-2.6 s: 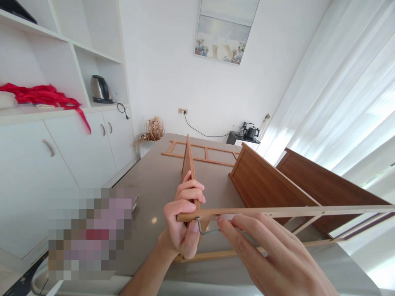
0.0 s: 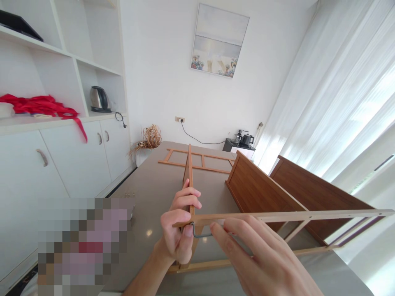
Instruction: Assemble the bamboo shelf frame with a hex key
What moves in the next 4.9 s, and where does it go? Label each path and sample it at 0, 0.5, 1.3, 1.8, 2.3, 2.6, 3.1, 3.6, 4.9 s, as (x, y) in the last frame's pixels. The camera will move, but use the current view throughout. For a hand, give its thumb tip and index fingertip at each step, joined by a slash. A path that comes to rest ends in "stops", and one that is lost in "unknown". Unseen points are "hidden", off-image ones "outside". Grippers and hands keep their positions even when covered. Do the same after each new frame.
partly assembled bamboo shelf frame: (286, 216) (291, 216) (294, 216) (292, 215) (282, 214) (281, 214) (278, 213) stops
left hand: (191, 225)/(188, 222) (191, 227)/(188, 216) (193, 227)/(198, 213) (195, 224)/(199, 210) (196, 225)/(198, 210) (196, 224)/(197, 210) (194, 225)/(198, 210) (193, 222)/(199, 210) (193, 222)/(205, 204)
right hand: (236, 241)/(214, 243) (228, 236)/(212, 236) (227, 238)/(214, 234) (233, 232)/(217, 230) (236, 239)/(217, 230) (234, 240)/(215, 231) (235, 239)/(213, 230) (216, 245)/(208, 225) unknown

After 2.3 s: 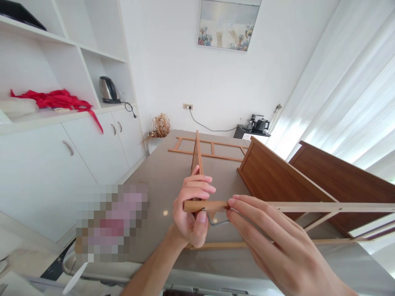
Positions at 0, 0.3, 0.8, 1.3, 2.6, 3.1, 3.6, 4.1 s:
bamboo shelf panel: (197, 162) (197, 161) (199, 162) (197, 160) (197, 160) (196, 161) (196, 158) (198, 152)
partly assembled bamboo shelf frame: (309, 207) (307, 206) (303, 205) (302, 204) (301, 204) (300, 205) (301, 205) (305, 204)
left hand: (206, 214)/(208, 198) (206, 213)/(207, 199) (204, 214)/(208, 199) (203, 211)/(209, 198) (203, 211)/(216, 192) (203, 211)/(215, 193) (174, 184)/(215, 193) (203, 155)/(203, 193)
right hand: (251, 231)/(229, 220) (248, 232)/(226, 222) (250, 232)/(224, 220) (228, 236)/(219, 214) unknown

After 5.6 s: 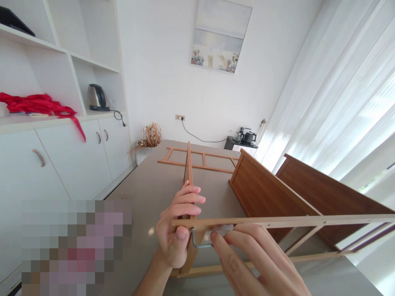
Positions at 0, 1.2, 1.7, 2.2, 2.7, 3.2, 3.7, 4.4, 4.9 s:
metal hex key: hidden (202, 243) (203, 240) (193, 241) (194, 239) (190, 241) (198, 250) (205, 243) (205, 242)
partly assembled bamboo shelf frame: (294, 221) (293, 221) (290, 221) (291, 223) (291, 223) (285, 221) (288, 221) stops
left hand: (183, 236)/(200, 215) (175, 230)/(204, 212) (176, 231)/(206, 216) (178, 228)/(204, 217) (184, 231)/(205, 217) (182, 233)/(204, 217) (198, 235)/(205, 215) (201, 229)/(204, 215) (201, 231)/(205, 214)

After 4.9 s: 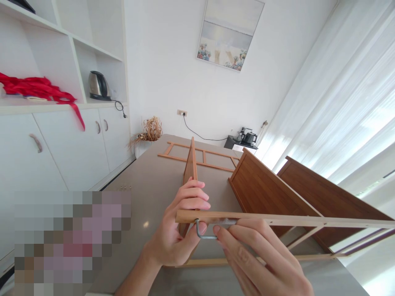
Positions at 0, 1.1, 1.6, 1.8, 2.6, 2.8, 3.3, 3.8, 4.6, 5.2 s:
metal hex key: (208, 238) (197, 235) (188, 243) (195, 243) (204, 240) (205, 238) (208, 237) (208, 236) (202, 239) (202, 239)
left hand: (205, 226)/(209, 210) (176, 231)/(208, 211) (167, 231)/(208, 212) (173, 235)/(208, 211) (204, 226)/(209, 211) (205, 225)/(209, 210) (205, 225)/(210, 209) (197, 237)/(211, 209) (201, 247)/(211, 209) (200, 248)/(209, 208)
right hand: (230, 240)/(218, 240) (192, 248)/(184, 247) (177, 254)/(171, 253) (206, 250)/(194, 244) (228, 245)/(214, 242) (229, 245)/(215, 242) (240, 248)/(218, 247) (234, 245)/(218, 239) (218, 246)/(209, 241) (218, 242)/(210, 234)

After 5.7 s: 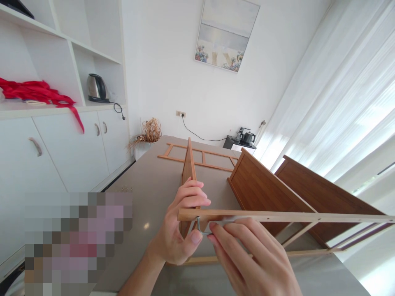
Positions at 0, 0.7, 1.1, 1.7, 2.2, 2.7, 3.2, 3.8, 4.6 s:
left hand: (203, 241)/(209, 206) (186, 251)/(208, 207) (203, 244)/(209, 207) (201, 240)/(209, 207) (201, 239)/(211, 210) (197, 236)/(210, 210) (187, 242)/(208, 210) (196, 251)/(209, 210) (204, 244)/(209, 210)
right hand: (219, 235)/(213, 235) (201, 244)/(197, 255) (213, 237)/(204, 241) (215, 239)/(206, 242) (219, 242)/(215, 256) (201, 238)/(200, 260) (196, 241)/(195, 256) (206, 239)/(210, 262) (213, 241)/(209, 257)

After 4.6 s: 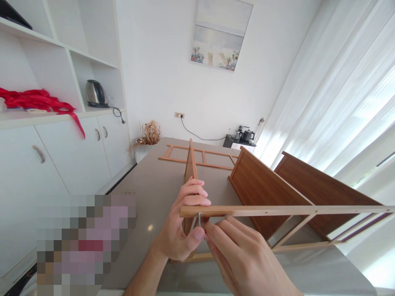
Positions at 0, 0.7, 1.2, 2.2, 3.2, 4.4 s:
left hand: (206, 237)/(210, 206) (205, 233)/(210, 206) (204, 233)/(209, 206) (203, 234)/(209, 205) (203, 234)/(210, 205) (200, 231)/(207, 205)
right hand: (215, 235)/(211, 250) (212, 235)/(208, 246) (206, 235)/(204, 249) (214, 235)/(209, 240) (211, 234)/(210, 246) (206, 232)/(210, 256)

